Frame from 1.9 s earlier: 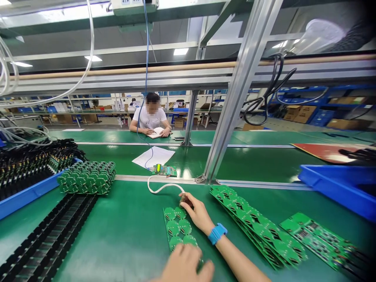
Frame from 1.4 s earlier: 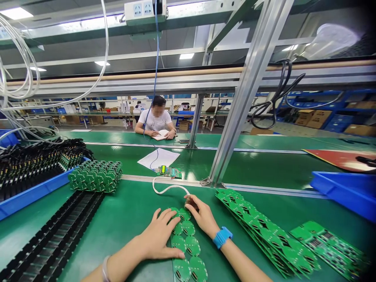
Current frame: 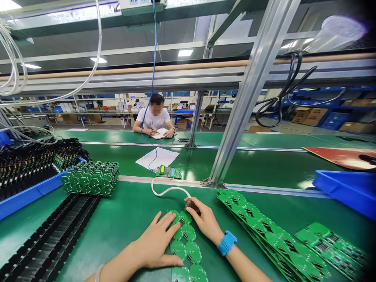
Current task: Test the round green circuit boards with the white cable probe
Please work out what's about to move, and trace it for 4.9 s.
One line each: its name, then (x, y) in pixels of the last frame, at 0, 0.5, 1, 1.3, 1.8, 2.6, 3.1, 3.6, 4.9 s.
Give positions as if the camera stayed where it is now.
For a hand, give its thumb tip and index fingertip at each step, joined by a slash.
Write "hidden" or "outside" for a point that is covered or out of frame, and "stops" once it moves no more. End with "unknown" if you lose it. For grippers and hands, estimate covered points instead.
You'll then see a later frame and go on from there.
white cable test probe: (191, 203) (191, 203) (194, 204) (192, 209) stops
left hand: (186, 271)/(182, 225) (185, 271)/(182, 225) (186, 269)/(181, 224) (181, 265)/(179, 223) (181, 265)/(180, 223) (182, 266)/(180, 222) (183, 266)/(186, 231) (182, 266)/(186, 231) unknown
right hand: (188, 207)/(184, 203) (188, 206)/(184, 203) (189, 207)/(187, 204) (188, 213)/(188, 213) stops

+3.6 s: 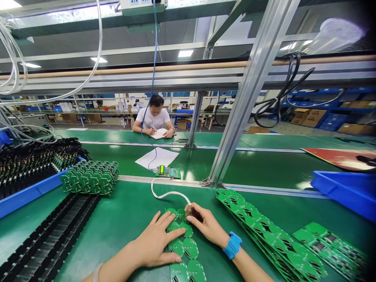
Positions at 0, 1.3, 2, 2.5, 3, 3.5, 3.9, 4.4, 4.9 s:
white cable test probe: (190, 210) (190, 210) (189, 216) (187, 218) (186, 216) (184, 212) stops
panel of round green circuit boards: (183, 246) (183, 246) (179, 239) (178, 238) (178, 238) (175, 232) stops
right hand: (186, 215)/(185, 214) (186, 215)/(186, 214) (184, 221)/(187, 222) (183, 223)/(188, 226) (183, 221)/(185, 223) (182, 217)/(181, 215) (181, 217)/(180, 216) (182, 217)/(180, 215) (182, 217)/(179, 212)

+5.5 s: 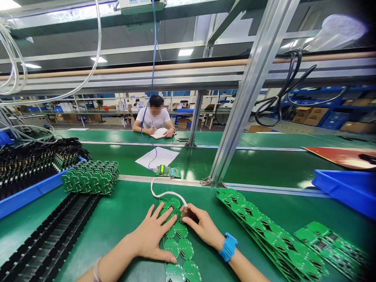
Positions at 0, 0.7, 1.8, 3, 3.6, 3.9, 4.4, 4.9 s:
white cable test probe: (185, 211) (188, 212) (183, 220) stops
right hand: (182, 216)/(181, 214) (183, 217)/(182, 213) (179, 225)/(183, 227) stops

